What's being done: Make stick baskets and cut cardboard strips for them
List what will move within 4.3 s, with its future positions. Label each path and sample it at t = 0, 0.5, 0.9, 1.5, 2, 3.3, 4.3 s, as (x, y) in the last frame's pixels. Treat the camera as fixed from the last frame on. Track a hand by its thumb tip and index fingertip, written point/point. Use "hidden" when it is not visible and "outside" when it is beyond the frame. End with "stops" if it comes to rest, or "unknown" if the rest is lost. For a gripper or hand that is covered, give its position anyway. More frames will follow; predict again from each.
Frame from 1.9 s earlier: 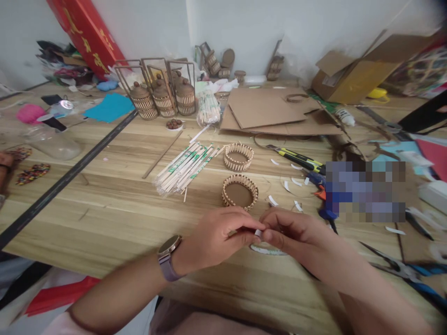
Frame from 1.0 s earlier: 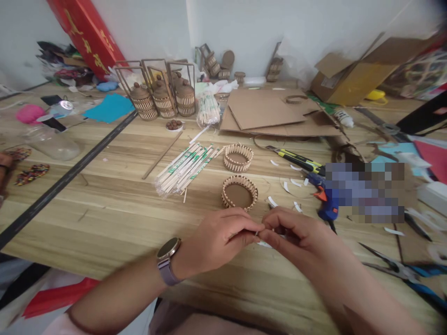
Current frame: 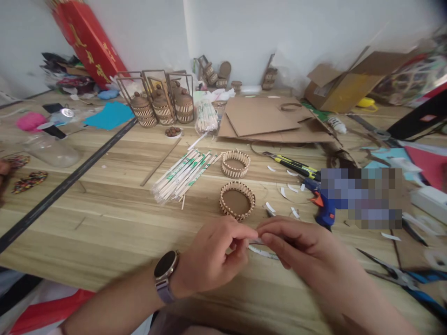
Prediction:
thin roll of double-sided tape: (266, 248) (271, 252) (271, 250) (273, 241) hidden (266, 228) (290, 196)
short cardboard strip: (254, 238) (252, 234) (252, 234) (252, 232) hidden (242, 230) (247, 226)
left hand: (243, 241)/(257, 241) (243, 237)/(249, 226) (243, 237)/(248, 224) (253, 235)/(257, 227) (247, 227)/(248, 235) (234, 225)/(232, 229) (251, 229)/(248, 222)
right hand: (259, 233)/(251, 243) (259, 235)/(248, 235) (260, 234)/(247, 229) (265, 233)/(258, 241) (271, 233)/(245, 219) (276, 251)/(271, 231) (251, 220)/(252, 236)

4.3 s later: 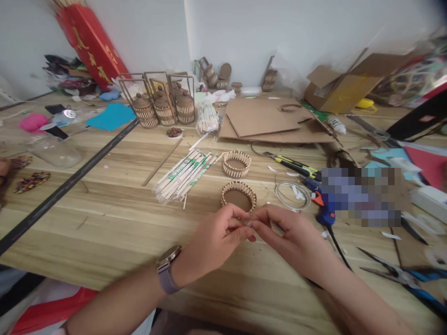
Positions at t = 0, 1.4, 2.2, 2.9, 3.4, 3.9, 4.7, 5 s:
black scissors: (311, 279) (281, 265) (275, 271) (301, 237) (310, 237) stops
short cardboard strip: (249, 224) (259, 243) (258, 245) (255, 242) (249, 232) (250, 227) (252, 232) (252, 232)
left hand: (253, 228)/(249, 221) (263, 232)/(251, 235) (266, 235)/(255, 241) (255, 235)/(248, 239) (255, 228)/(245, 237) (246, 217)/(242, 230) (248, 235)/(245, 240) (246, 238)/(246, 240)
right hand: (252, 219)/(253, 234) (267, 285)/(272, 255) (267, 286)/(259, 266) (286, 236)/(283, 228) (252, 232)/(260, 247) (248, 226)/(254, 232) (251, 229)/(256, 240) (254, 228)/(258, 239)

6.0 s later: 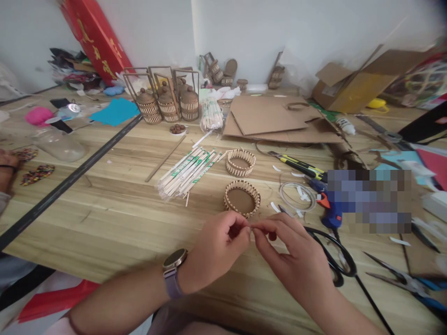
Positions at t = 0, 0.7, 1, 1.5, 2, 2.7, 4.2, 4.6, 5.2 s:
short cardboard strip: (251, 230) (253, 231) (253, 231) (252, 230) (259, 225) (263, 235) (250, 216) stops
white tape backing piece: (252, 235) (260, 227) (264, 224) (270, 219) hidden hidden hidden hidden hidden
left hand: (247, 229)/(249, 235) (245, 233)/(247, 238) (243, 233)/(247, 238) (247, 231)/(247, 236) (253, 233)/(247, 236) (261, 236)/(251, 242) (245, 215)/(245, 217) stops
right hand: (258, 228)/(253, 232) (259, 230)/(253, 235) (261, 229)/(256, 238) (281, 214)/(280, 223) (340, 197)/(333, 198) (278, 230)/(270, 232) (256, 215)/(254, 219) (258, 215)/(253, 218) (258, 213)/(252, 207)

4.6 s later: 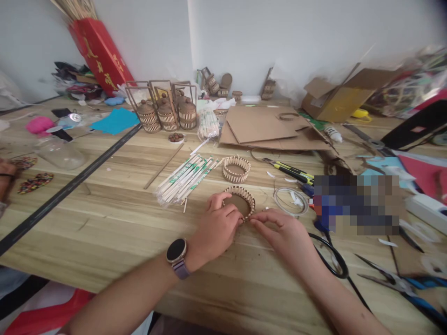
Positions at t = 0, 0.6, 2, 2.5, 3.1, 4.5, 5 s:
round stick basket with cardboard base: (238, 204) (238, 204) (240, 208) (243, 216) (240, 204) (229, 178) (235, 169)
black scissors: (321, 250) (321, 250) (321, 250) (321, 250) (321, 250) (321, 250) (304, 235)
left hand: (239, 218)/(240, 222) (240, 218)/(242, 222) (246, 222)/(247, 215) (253, 237)/(234, 187) (248, 225)/(226, 184) (226, 200)/(225, 178) (243, 227)/(244, 204)
right hand: (253, 219)/(249, 223) (252, 218)/(248, 211) (253, 214)/(249, 216) (258, 212)/(257, 212) (246, 223)/(257, 187) (289, 190)/(283, 190) (309, 257)/(300, 244)

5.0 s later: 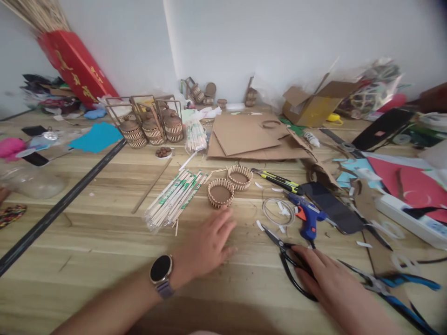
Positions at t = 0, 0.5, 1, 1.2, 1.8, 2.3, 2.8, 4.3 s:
thin roll of double-sided tape: (278, 210) (281, 212) (266, 203) (242, 216) (238, 211) stops
black scissors: (290, 258) (356, 261) (417, 264) stops
blue hot glue gun: (307, 214) (307, 214) (307, 214) (307, 214) (344, 220) (380, 219) (325, 200) (307, 206)
white paper scraps: (281, 216) (281, 216) (281, 216) (281, 216) (285, 210) (310, 257) (321, 276) (318, 292)
left hand: (235, 246)/(235, 222) (269, 218)/(265, 221) (265, 219)/(262, 223) (244, 231)/(242, 236) (296, 219)/(272, 186) (306, 228)/(304, 208) (336, 294)/(330, 256) (337, 325)/(334, 272)

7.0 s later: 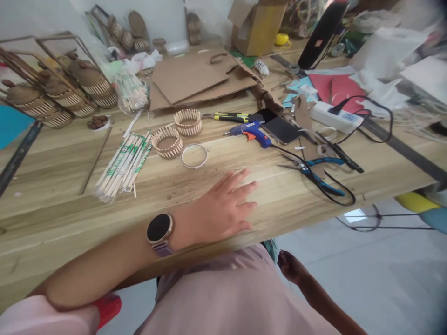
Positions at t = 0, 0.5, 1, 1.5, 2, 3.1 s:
round stick basket with cardboard base: (167, 142) (167, 142) (167, 142) (167, 142) (175, 154) (160, 151)
thin roll of double-sided tape: (194, 155) (194, 155) (194, 155) (198, 157) (162, 113) (161, 131)
left hand: (252, 227)/(253, 208) (202, 215)/(196, 229) (184, 189)/(188, 189) (166, 160)/(170, 155) (168, 167)/(172, 169) (150, 103)/(149, 104)

